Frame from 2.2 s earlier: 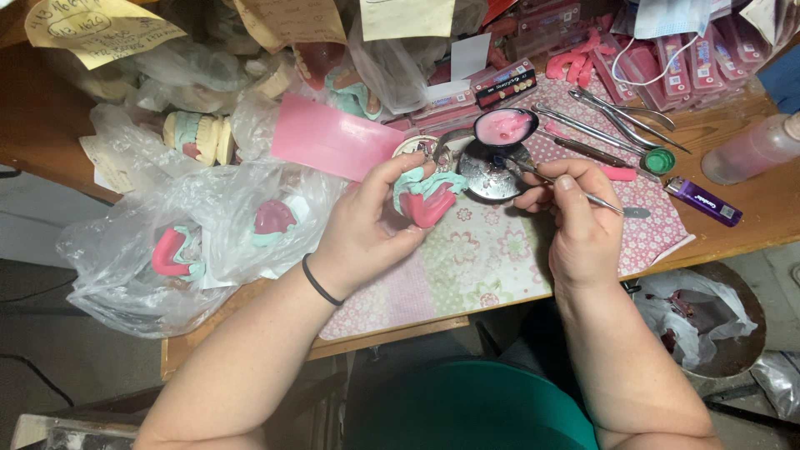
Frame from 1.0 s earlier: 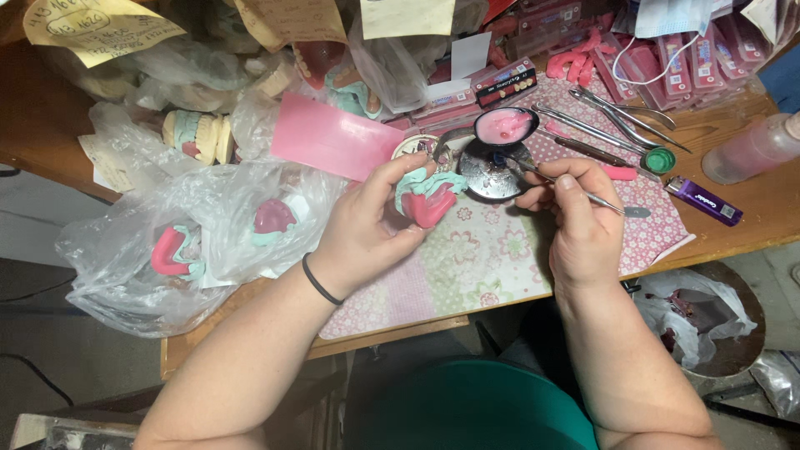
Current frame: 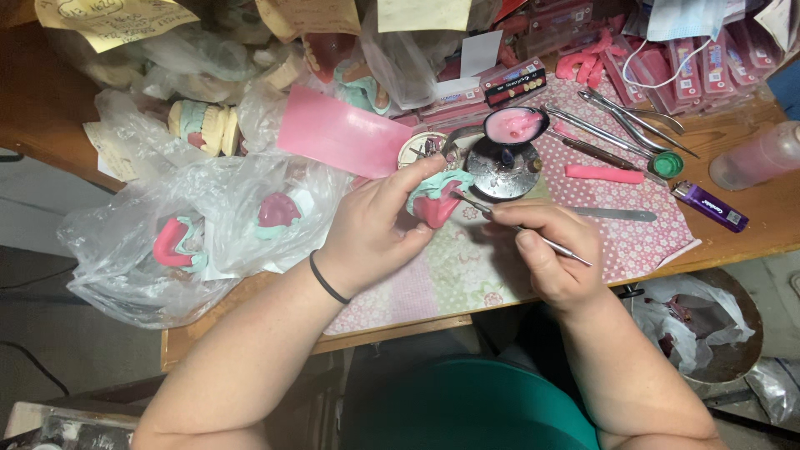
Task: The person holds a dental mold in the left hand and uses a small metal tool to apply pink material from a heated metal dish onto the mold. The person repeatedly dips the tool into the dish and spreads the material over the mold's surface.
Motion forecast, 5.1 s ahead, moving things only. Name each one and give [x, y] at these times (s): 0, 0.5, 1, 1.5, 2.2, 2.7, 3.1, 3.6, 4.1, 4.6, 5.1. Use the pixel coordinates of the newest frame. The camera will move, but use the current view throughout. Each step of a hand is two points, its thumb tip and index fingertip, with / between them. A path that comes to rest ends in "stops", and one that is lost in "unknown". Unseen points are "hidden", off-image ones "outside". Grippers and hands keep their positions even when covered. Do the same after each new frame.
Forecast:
slim metal wax spatula: [522, 228] [579, 187] [581, 172] [538, 216] [520, 226] [522, 231] [525, 233] [580, 174] [517, 223] [498, 239] [502, 243]
right hand: [524, 234]/[501, 216] [577, 183]/[558, 169] [585, 164]/[571, 157] [541, 218]/[523, 207] [518, 229]/[504, 217] [521, 237]/[503, 224] [521, 237]/[504, 224] [580, 168]/[568, 163] [516, 238]/[503, 220] [488, 244]/[478, 229] [494, 247]/[479, 233]

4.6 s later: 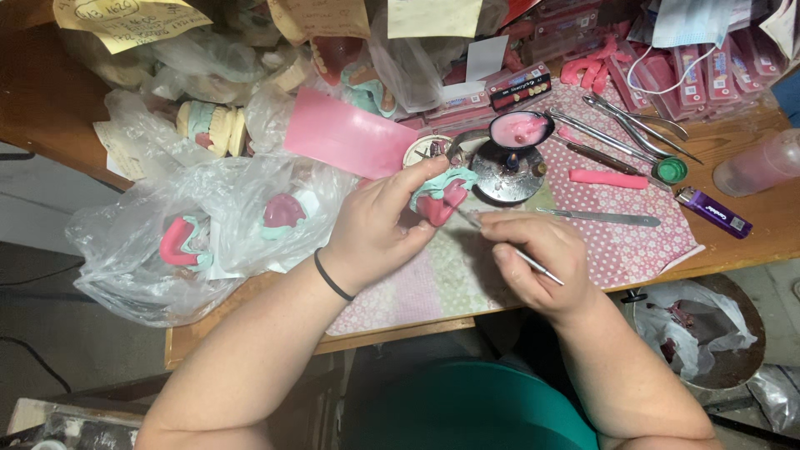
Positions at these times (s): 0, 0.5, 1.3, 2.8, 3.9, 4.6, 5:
slim metal wax spatula: [502, 241] [506, 246] [516, 242] [571, 189] [567, 193] [505, 240] [508, 241]
left hand: [427, 219]/[441, 161] [425, 219]/[441, 161] [425, 220]/[439, 162] [442, 218]/[422, 162] [431, 217]/[431, 160] [426, 215]/[445, 170] [425, 214]/[446, 169]
right hand: [492, 247]/[482, 231] [498, 250]/[483, 235] [512, 250]/[497, 233] [570, 185]/[556, 175] [564, 193]/[553, 182] [496, 247]/[480, 226] [501, 245]/[485, 226]

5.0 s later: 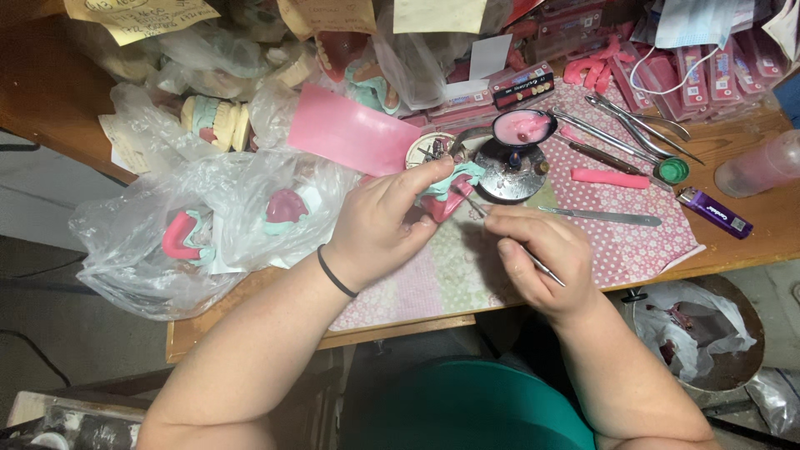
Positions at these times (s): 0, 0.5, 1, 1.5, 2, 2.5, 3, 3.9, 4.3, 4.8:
teal dental mold with pink wax rim: [449, 191] [449, 189] [445, 188] [446, 189] [446, 191] [446, 189] [448, 191] [449, 206] [456, 207] [455, 203]
slim metal wax spatula: [510, 238] [498, 251] [499, 250] [498, 247] [503, 241] [484, 260] [486, 241] [599, 167] [587, 188] [538, 238]
left hand: [428, 210]/[450, 165] [429, 209]/[446, 167] [425, 209]/[442, 163] [425, 212]/[444, 165] [424, 212]/[443, 163] [433, 210]/[435, 175] [433, 210]/[444, 173] [444, 241]/[462, 161] [445, 243]/[460, 174] [443, 241]/[452, 172]
right hand: [503, 242]/[487, 222] [489, 262]/[473, 241] [488, 259]/[473, 238] [493, 255]/[476, 237] [495, 248]/[482, 230] [474, 275]/[462, 247] [481, 254]/[467, 236] [599, 161]/[588, 157] [600, 190]/[583, 180] [535, 247]/[518, 232]

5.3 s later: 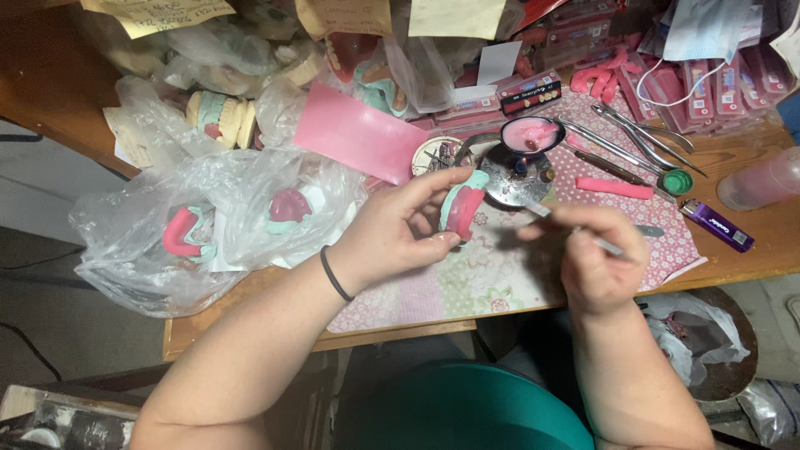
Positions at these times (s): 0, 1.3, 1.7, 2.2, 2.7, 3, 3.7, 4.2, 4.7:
teal dental mold with pink wax rim: [462, 207] [462, 212] [462, 210] [461, 201] [461, 203] [468, 213] [473, 221] [473, 215] [480, 219]
slim metal wax spatula: [575, 228] [544, 248] [551, 236] [588, 192] [604, 198] [597, 202] stops
left hand: [452, 244]/[462, 175] [449, 247]/[466, 178] [448, 246]/[466, 176] [444, 235]/[453, 167] [446, 237]/[458, 171] [450, 245]/[463, 183] [451, 250]/[465, 192] [451, 244]/[464, 186] [459, 247]/[474, 187]
right hand: [571, 240]/[551, 218] [544, 261]/[524, 241] [556, 253]/[532, 232] [610, 178]/[579, 186] [612, 180]/[580, 190] [595, 187]/[570, 184] [597, 192]/[579, 181] stops

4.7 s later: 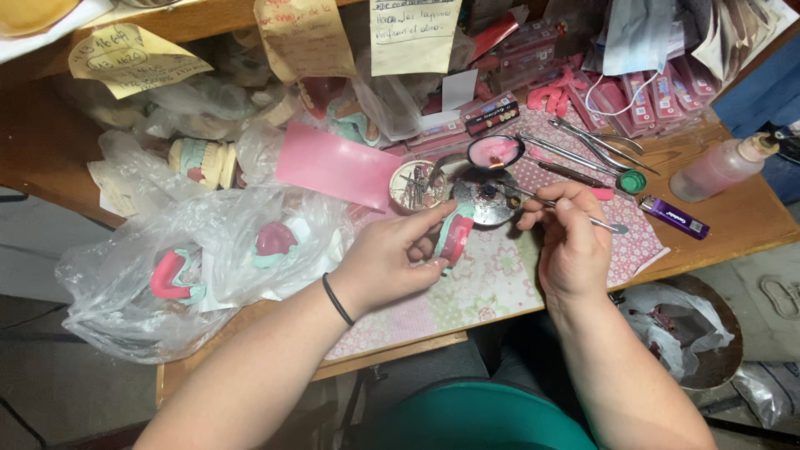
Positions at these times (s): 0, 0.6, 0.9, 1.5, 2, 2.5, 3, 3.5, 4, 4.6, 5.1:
teal dental mold with pink wax rim: [455, 235] [449, 232] [450, 231] [448, 229] stops
slim metal wax spatula: [560, 209] [559, 209] [560, 192] [534, 247] [520, 251] [519, 257] [525, 255] [530, 245] [558, 187] [556, 204] [514, 254]
right hand: [559, 203]/[543, 193] [560, 205]/[542, 195] [561, 186]/[551, 180] [541, 251]/[519, 242] [519, 259]/[499, 247] [521, 264]/[499, 253] [521, 261]/[498, 249] [540, 252]/[516, 241] [570, 184]/[559, 177] [563, 199]/[549, 197] [517, 263]/[498, 252]

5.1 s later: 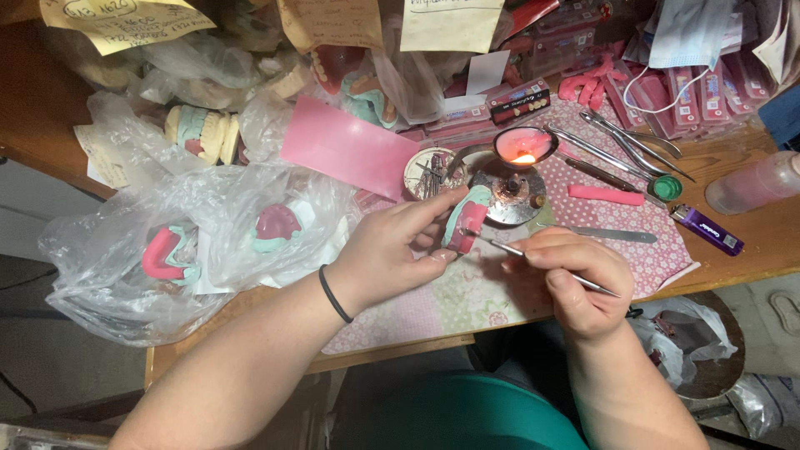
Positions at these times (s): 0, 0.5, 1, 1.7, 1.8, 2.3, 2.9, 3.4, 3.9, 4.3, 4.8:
slim metal wax spatula: [542, 262] [543, 259] [542, 252] [544, 259] [548, 238] [573, 225] [592, 195] [543, 249] [538, 248] [539, 258] [545, 256]
right hand: [546, 273]/[524, 259] [542, 270]/[522, 253] [551, 267]/[528, 250] [548, 271]/[529, 254] [559, 259]/[537, 242] [583, 243]/[556, 217] [606, 196]/[587, 184] [548, 266]/[527, 246] [545, 263]/[524, 244] [544, 275]/[522, 253] [549, 270]/[529, 252]

